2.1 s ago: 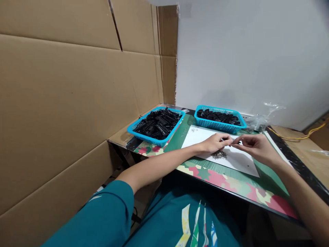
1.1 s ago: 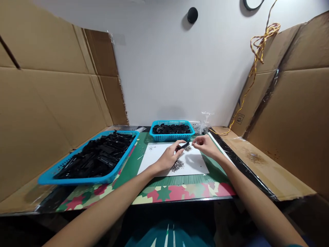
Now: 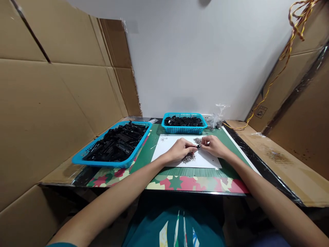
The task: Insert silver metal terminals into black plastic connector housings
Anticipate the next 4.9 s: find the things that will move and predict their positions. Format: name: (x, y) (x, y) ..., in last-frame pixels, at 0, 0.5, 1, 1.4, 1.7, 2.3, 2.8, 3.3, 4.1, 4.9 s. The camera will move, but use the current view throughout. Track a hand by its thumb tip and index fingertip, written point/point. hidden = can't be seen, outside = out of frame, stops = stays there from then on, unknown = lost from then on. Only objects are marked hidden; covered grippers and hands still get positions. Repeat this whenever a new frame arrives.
left hand: (199, 149)/(196, 155) (199, 150)/(197, 156) (199, 152)/(200, 153) (201, 154)/(202, 152) (200, 153)/(202, 151) (201, 150)/(200, 155) (199, 150)/(200, 152) (200, 150)/(199, 155) (199, 150)/(201, 152) (201, 150)/(201, 151)
right hand: (201, 145)/(203, 148) (202, 146)/(205, 148) (203, 147)/(205, 151) (203, 148)/(206, 152) (204, 148)/(207, 151) (203, 147)/(207, 151) (210, 137)/(207, 140) (201, 137)/(205, 143) (200, 138)/(204, 143) (200, 139)/(203, 144)

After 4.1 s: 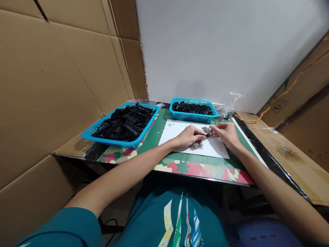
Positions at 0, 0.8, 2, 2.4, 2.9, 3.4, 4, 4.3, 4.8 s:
black plastic connector housing: (207, 135) (208, 135) (206, 123) (198, 91) hidden hidden hidden hidden hidden
left hand: (207, 138)/(207, 140) (209, 138)/(208, 139) (204, 118)/(200, 120) (199, 95)/(198, 94) (205, 95)/(204, 92) (153, 106)/(153, 107) (146, 110)/(144, 107) unknown
right hand: (208, 126)/(212, 131) (208, 127)/(210, 132) (221, 119)/(222, 126) (219, 117)/(218, 123) (224, 115)/(221, 121) (217, 132)/(220, 137) (221, 139)/(221, 139) stops

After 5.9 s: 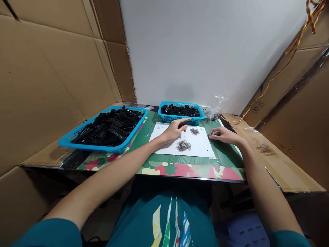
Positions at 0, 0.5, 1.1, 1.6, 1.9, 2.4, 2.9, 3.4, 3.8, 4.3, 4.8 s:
black plastic connector housing: (184, 123) (182, 123) (184, 126) (191, 130) (193, 129) (193, 128) (192, 131) (191, 131) (189, 131) (197, 136) (198, 139)
left hand: (188, 126)/(191, 119) (186, 127)/(186, 122) (189, 128)/(191, 127) (200, 131)/(199, 133) (201, 129)/(197, 132) (198, 128)/(197, 130) (196, 128)/(194, 131) (198, 130)/(195, 134) (197, 131)/(196, 134) (198, 131)/(195, 139) (199, 138)/(193, 145)
right hand: (208, 138)/(211, 139) (208, 135)/(210, 139) (206, 131)/(209, 133) (200, 130)/(201, 131) (199, 130)/(198, 131) (198, 130)/(196, 130) (197, 130)/(194, 130) (196, 132)/(195, 132) (196, 131)/(197, 133) (199, 131)/(203, 133) (199, 139)/(203, 140)

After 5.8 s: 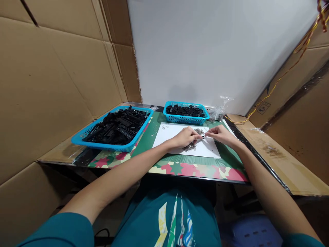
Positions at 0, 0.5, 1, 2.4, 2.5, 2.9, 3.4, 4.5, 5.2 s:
black plastic connector housing: (203, 137) (201, 138) (202, 138) (202, 139) (203, 139) (193, 123) (187, 120) (185, 122) (191, 128)
left hand: (203, 136)/(195, 144) (204, 137)/(194, 144) (203, 138)/(194, 145) (204, 138)/(195, 145) (204, 137)/(196, 146) (197, 123)/(197, 124) (192, 120)/(191, 121) (190, 120)/(191, 124) (195, 130)/(195, 133)
right hand: (204, 133)/(208, 139) (209, 125)/(212, 130) (202, 129)/(209, 130) (201, 131)/(210, 131) (201, 130)/(210, 131) (206, 126)/(203, 126) (196, 145)/(198, 147) (188, 138)/(190, 139) (192, 131)/(196, 133)

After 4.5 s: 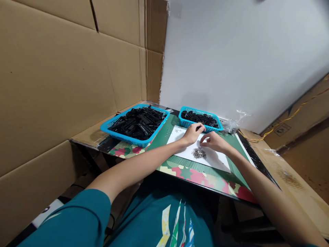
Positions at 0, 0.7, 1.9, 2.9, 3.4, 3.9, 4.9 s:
black plastic connector housing: (200, 128) (205, 135) (203, 126) (207, 128) (205, 131) (206, 131) (206, 135)
left hand: (205, 127)/(205, 131) (209, 137)/(208, 140) (207, 129)/(206, 127) (210, 127)/(208, 127) (206, 129)/(204, 132) (205, 133)/(207, 130) (205, 138)/(207, 136)
right hand: (200, 144)/(201, 145) (206, 138)/(209, 140) (212, 131)/(215, 138) (209, 133)/(208, 137) (207, 133)/(205, 133) (207, 134)/(207, 137) (208, 135)/(209, 139)

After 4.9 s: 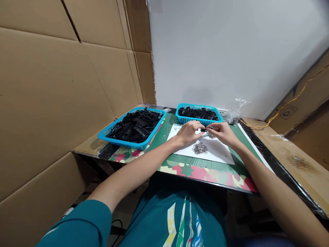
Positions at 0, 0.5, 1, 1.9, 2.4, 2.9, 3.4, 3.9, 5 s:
black plastic connector housing: (204, 130) (204, 129) (204, 130) (204, 130) (210, 138) stops
left hand: (204, 132)/(206, 130) (203, 132)/(205, 129) (204, 133)/(206, 130) (204, 133)/(206, 130) (204, 138)/(207, 136) (203, 139)/(207, 139) (205, 139)/(206, 139) stops
right hand: (206, 129)/(208, 133) (207, 129)/(207, 131) (206, 130)/(208, 134) (208, 132)/(209, 135) (213, 123)/(212, 126) (205, 126)/(209, 131) stops

